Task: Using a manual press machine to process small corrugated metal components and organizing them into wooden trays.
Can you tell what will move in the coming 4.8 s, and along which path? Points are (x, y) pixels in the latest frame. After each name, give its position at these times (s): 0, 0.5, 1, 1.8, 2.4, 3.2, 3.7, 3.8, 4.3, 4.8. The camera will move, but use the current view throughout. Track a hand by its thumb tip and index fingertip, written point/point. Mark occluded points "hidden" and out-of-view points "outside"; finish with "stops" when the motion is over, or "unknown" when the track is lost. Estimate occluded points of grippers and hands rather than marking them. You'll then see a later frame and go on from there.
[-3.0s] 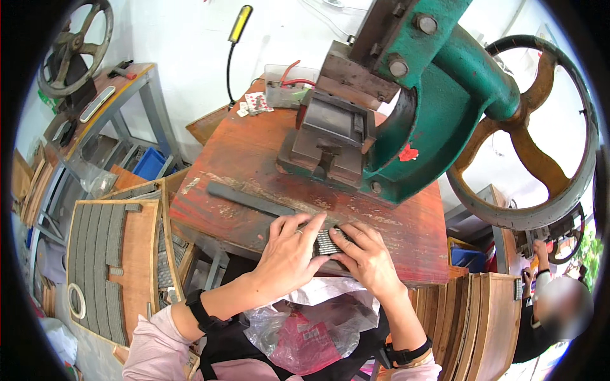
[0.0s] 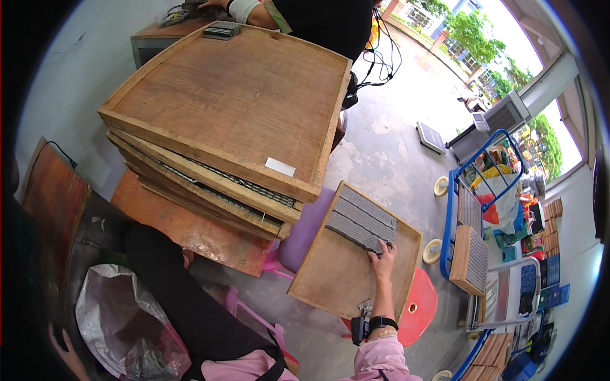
white and clear plastic bag: (132, 324) (132, 324) (132, 324) (131, 340) (116, 365) (120, 353) (112, 348) stops
right hand: (369, 252)/(380, 239) (371, 253)/(379, 242) (234, 283)/(239, 265) (145, 367)/(132, 368) (116, 380)/outside (96, 336)/(85, 335) unknown

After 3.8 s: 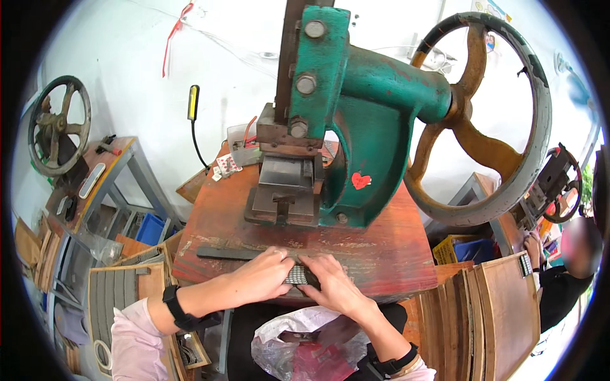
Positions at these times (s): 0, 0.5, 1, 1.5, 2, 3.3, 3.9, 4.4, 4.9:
stack of corrugated metal strips: (298, 274) (286, 205) (292, 163) stops
flat dark metal bar: (235, 254) (235, 254) (235, 254) (256, 190) (277, 170) (282, 171) (274, 173) (280, 173) (280, 171)
left hand: (285, 289)/(289, 266) (276, 223)/(257, 173) (257, 176)/(241, 140) (237, 199)/(240, 183) (276, 176)/(262, 156) (283, 172)/(252, 165) (286, 174)/(283, 183) stops
right hand: (304, 287)/(303, 253) (295, 225)/(327, 171) (300, 170)/(323, 146) (311, 195)/(336, 163) (406, 238)/(423, 201) (502, 40)/(517, 57) (500, 176)/(508, 177) (500, 196)/(494, 202) (538, 165)/(533, 170)

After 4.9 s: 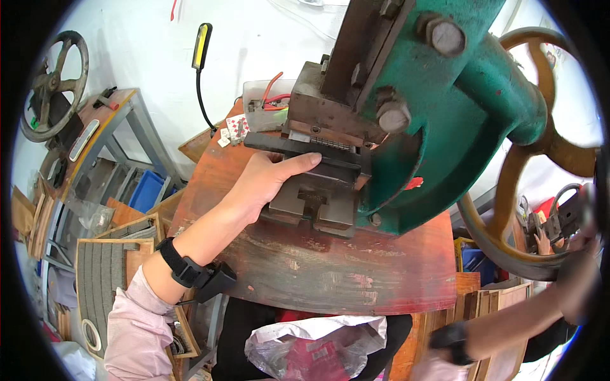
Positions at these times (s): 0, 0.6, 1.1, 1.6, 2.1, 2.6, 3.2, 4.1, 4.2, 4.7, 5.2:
stack of corrugated metal strips: (331, 145) (331, 145) (331, 145) (321, 142) (270, 311) (194, 348) (113, 337) (300, 279) (311, 276) (310, 283) (307, 283)
flat dark metal bar: (301, 150) (300, 148) (244, 226) stops
round steel rod: hidden hidden hidden hidden hidden (147, 365) (163, 364) (370, 312) (390, 297) (376, 279) (330, 275)
large spoked press handwheel: (541, 148) (529, 133) (528, 134) (527, 134) (536, 144) stops
left hand: (311, 156)/(306, 163) (296, 158)/(256, 125) (257, 199)/(245, 161) (324, 153)/(307, 123) (283, 300)/(266, 277) (221, 346)/(199, 331) (128, 337)/(114, 332) (313, 280)/(294, 255) (319, 279)/(306, 250) (319, 295)/(320, 263) (314, 296)/(307, 264)

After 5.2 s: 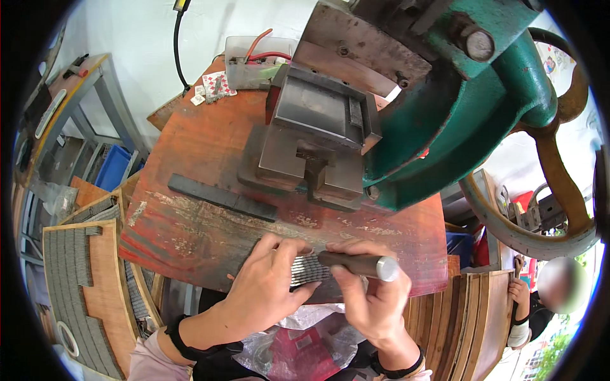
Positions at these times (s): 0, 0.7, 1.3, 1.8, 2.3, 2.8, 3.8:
round steel rod: (357, 264) (361, 267) (368, 280) (362, 280) (386, 260) (344, 299) (127, 308)
left hand: (310, 283)/(303, 245) (312, 287)/(307, 257) (316, 285)/(309, 255) (315, 283)/(309, 255) (317, 282)/(308, 255) (307, 327)/(310, 289) (228, 313)/(207, 278)
right hand: (332, 266)/(347, 245) (336, 274)/(348, 256) (339, 287)/(353, 271) (339, 285)/(349, 273) (369, 264)/(375, 250) (321, 316)/(332, 298) (318, 278)/(311, 232)

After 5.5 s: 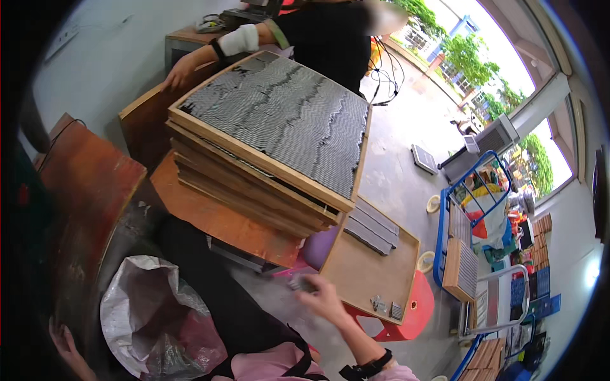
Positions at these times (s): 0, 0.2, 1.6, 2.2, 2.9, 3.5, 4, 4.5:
stack of corrugated metal strips: (301, 284) (353, 248) (350, 242) hidden hidden hidden hidden hidden
white and clear plastic bag: (157, 319) (157, 319) (157, 319) (157, 319) (141, 340) (157, 338) (145, 336) (145, 336)
right hand: (287, 296)/(289, 279) (347, 250)/(352, 247) (343, 244)/(356, 236) (225, 318)/(219, 311) (142, 367)/(133, 370) (147, 353)/(135, 355) (98, 320)/(79, 306) (85, 313)/(59, 292)

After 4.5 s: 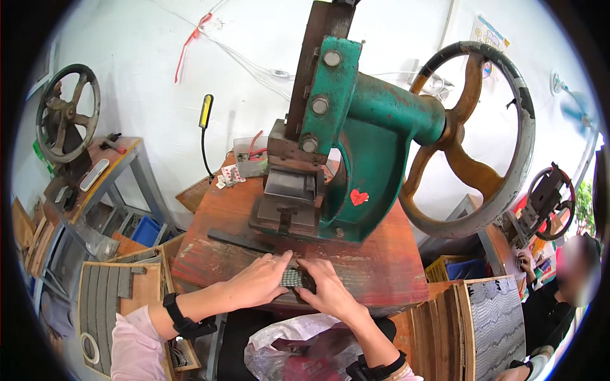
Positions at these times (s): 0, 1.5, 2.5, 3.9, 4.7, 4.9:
stack of corrugated metal strips: (293, 278) (290, 176) (295, 173) stops
flat dark metal bar: (242, 243) (245, 226) (277, 183) (286, 187) stops
left hand: (285, 289)/(290, 256) (230, 235)/(235, 219) (282, 189)/(272, 173) (289, 194)/(282, 197) (290, 190)/(287, 192) (292, 189)/(289, 191)
right hand: (299, 290)/(301, 258) (305, 186)/(332, 164) (332, 269)/(336, 260) (490, 181)/(501, 184) (526, 125)/(521, 135) (507, 188)/(507, 191)

